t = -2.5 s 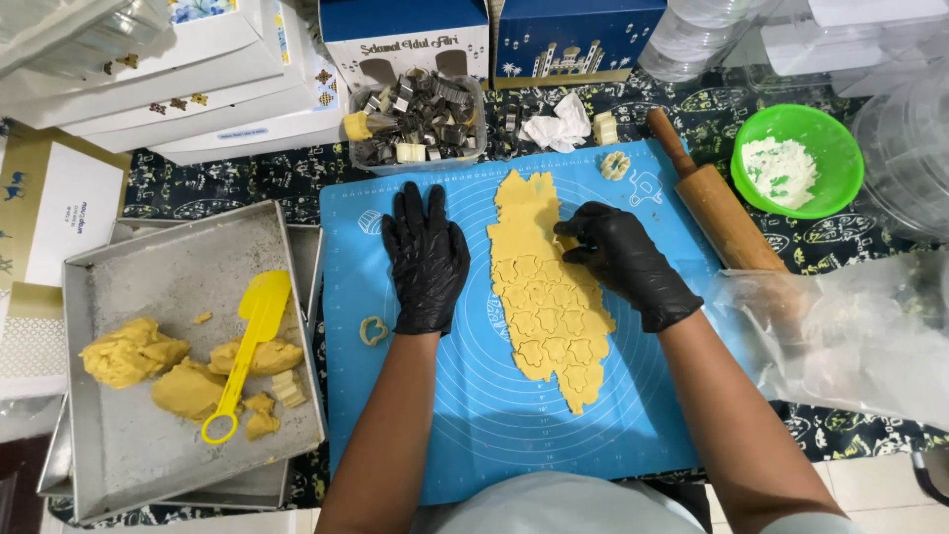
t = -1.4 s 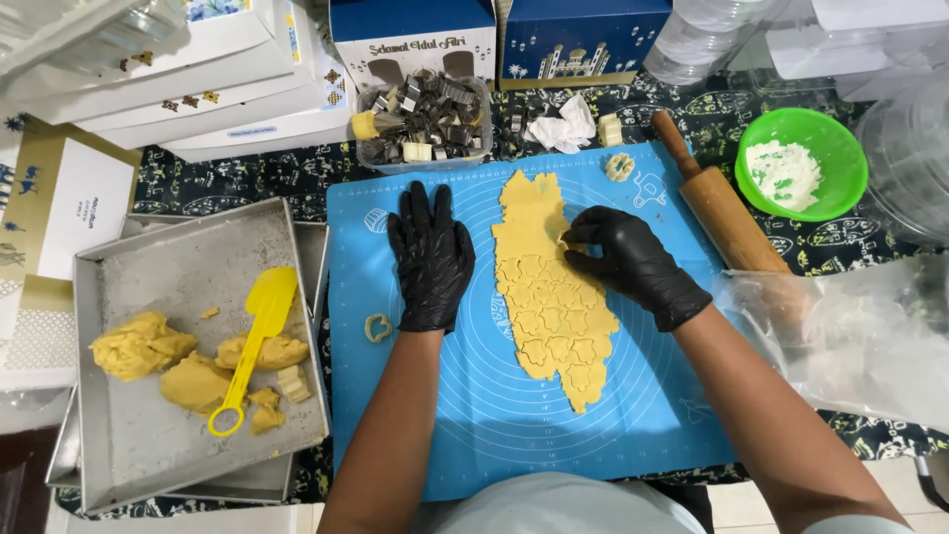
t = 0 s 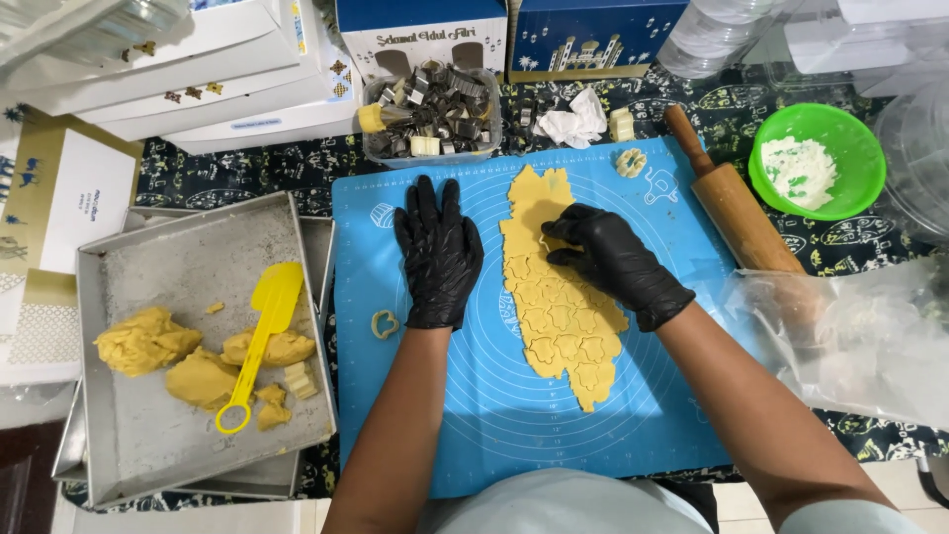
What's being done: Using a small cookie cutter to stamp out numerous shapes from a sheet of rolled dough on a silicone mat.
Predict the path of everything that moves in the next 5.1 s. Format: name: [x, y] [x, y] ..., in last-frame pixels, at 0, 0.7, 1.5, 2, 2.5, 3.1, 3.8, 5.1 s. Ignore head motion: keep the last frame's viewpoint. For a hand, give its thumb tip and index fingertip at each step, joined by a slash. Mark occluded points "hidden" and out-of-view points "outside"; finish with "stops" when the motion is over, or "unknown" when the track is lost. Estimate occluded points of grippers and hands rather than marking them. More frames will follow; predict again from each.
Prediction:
small cream cookie cutter: [553, 240] [552, 240] [550, 241] [550, 244] [549, 236] [550, 236] [556, 204] [518, 240]
right hand: [544, 259]/[541, 234] [573, 220]/[570, 215] [548, 257]/[545, 238] [541, 261]/[541, 242] [552, 264]/[548, 246] [550, 259]/[551, 249] [542, 223]/[545, 193] [519, 254]/[514, 238]

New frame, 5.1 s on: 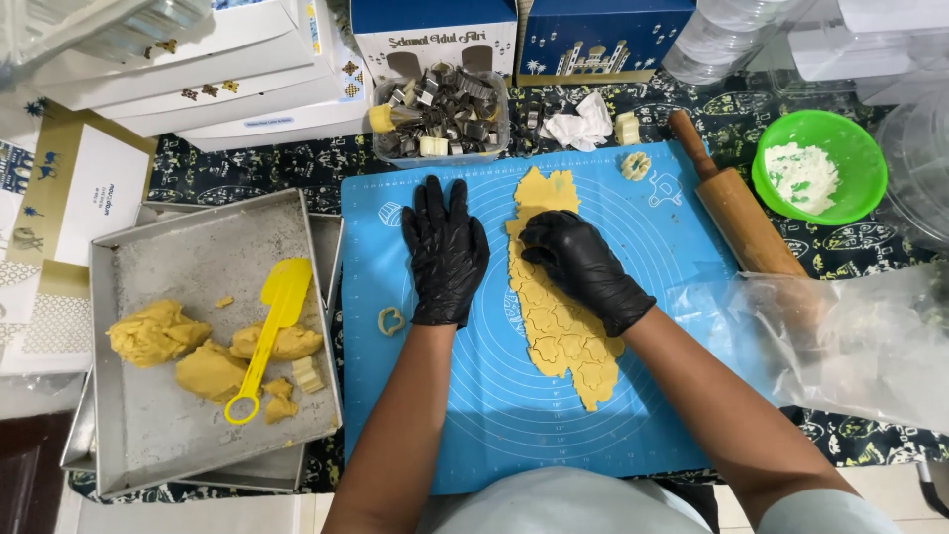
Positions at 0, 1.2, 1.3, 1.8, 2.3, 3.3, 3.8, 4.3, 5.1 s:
small cream cookie cutter: [523, 240] [523, 233] [523, 234] [529, 228] [538, 201] [531, 212] [526, 211] [533, 201] [546, 181]
right hand: [524, 254]/[520, 238] [523, 245]/[517, 232] [526, 246]/[521, 236] [527, 243]/[527, 234] [533, 220]/[534, 185] [517, 225]/[518, 200] [520, 221]/[524, 205] [535, 204]/[543, 204] [542, 194]/[537, 168]

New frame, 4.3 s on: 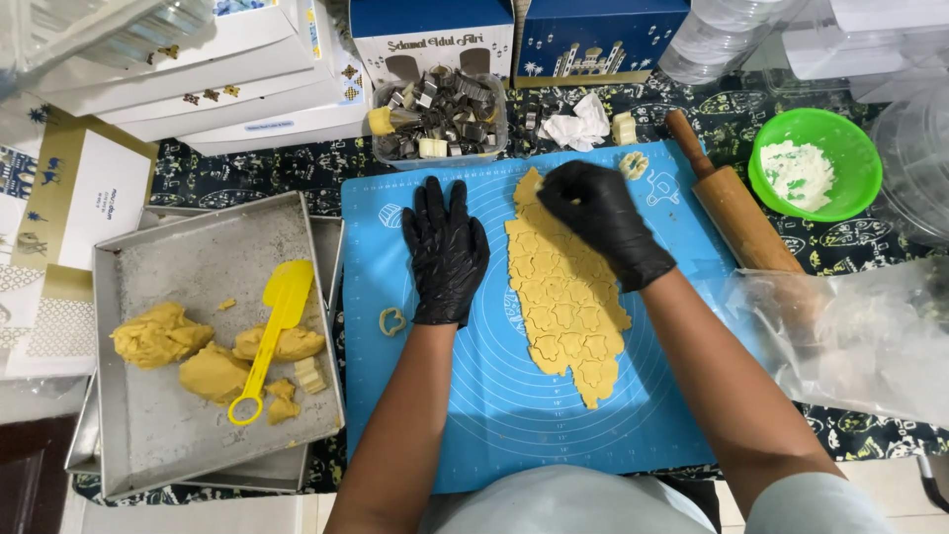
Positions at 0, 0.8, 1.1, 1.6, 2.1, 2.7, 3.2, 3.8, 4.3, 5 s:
small cream cookie cutter: [532, 198] [545, 178] [530, 185] [533, 183] [529, 185] [565, 156] [625, 189] [634, 190] [633, 191] [629, 197]
yellow plastic spatula: [274, 334] [274, 334] [274, 334] [274, 334] [274, 334] [274, 334] [274, 334] [274, 334] [274, 334] [192, 358]
left hand: [471, 222]/[460, 182] [471, 220]/[460, 181] [471, 221]/[461, 181] [472, 221]/[460, 181] [471, 220]/[461, 179] [471, 220]/[461, 179] [480, 233]/[463, 184] [426, 313]/[415, 269] [353, 286]/[324, 253] [188, 338]/[144, 301]
right hand: [535, 201]/[542, 201] [542, 191]/[536, 165] [528, 194]/[522, 173] [525, 200]/[528, 170] [531, 181]/[531, 175] [561, 167]/[562, 165] [617, 197]/[630, 179] [623, 187]/[633, 177] [627, 187]/[631, 177] [672, 154]/[670, 152]

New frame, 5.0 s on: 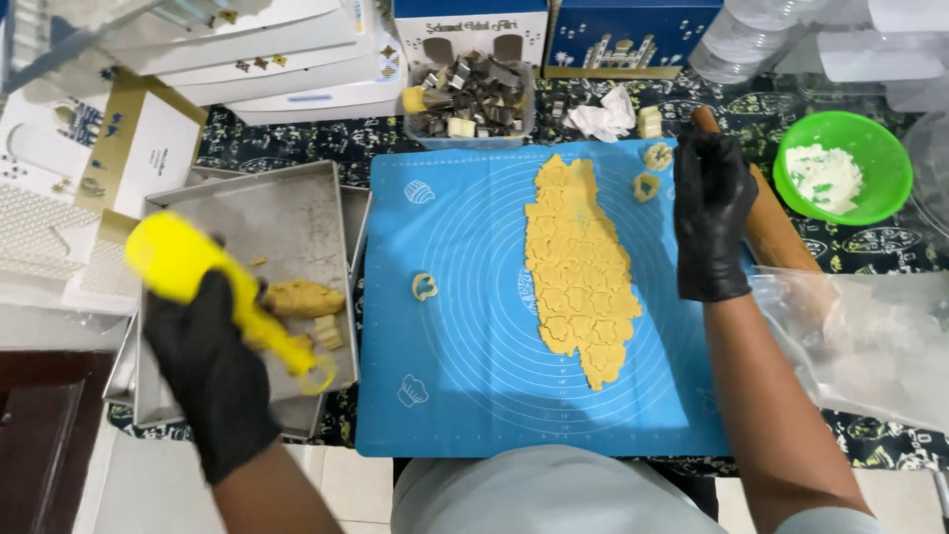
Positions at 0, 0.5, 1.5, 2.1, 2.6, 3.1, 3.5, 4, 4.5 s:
yellow plastic spatula: [222, 294] [254, 446] [242, 456] [231, 421] [20, 501] [137, 439] [204, 406] [190, 411] hidden
square metal tray with dough lumps: [249, 294] [249, 294] [249, 294] [238, 296] [125, 310] [224, 303] [234, 296] [211, 342] hidden
empty square metal tray: [354, 223] [354, 223] [354, 223] [362, 243] [347, 261] [561, 216] [471, 232] [375, 233] [200, 351]
left hand: [221, 275]/[185, 240] [275, 388]/[259, 367] [235, 464]/[206, 470] [242, 381]/[200, 393] [171, 418]/[111, 391] [199, 405]/[131, 375] [225, 386]/[187, 365] [200, 384]/[192, 381] unknown
right hand: [687, 143]/[685, 142] [754, 89]/[755, 103] [498, 195]/[487, 174] [339, 200]/[341, 181] [436, 104]/[404, 117] [726, 103]/[706, 89] [650, 135]/[639, 130] [592, 149]/[578, 137] [438, 151]/[394, 162]

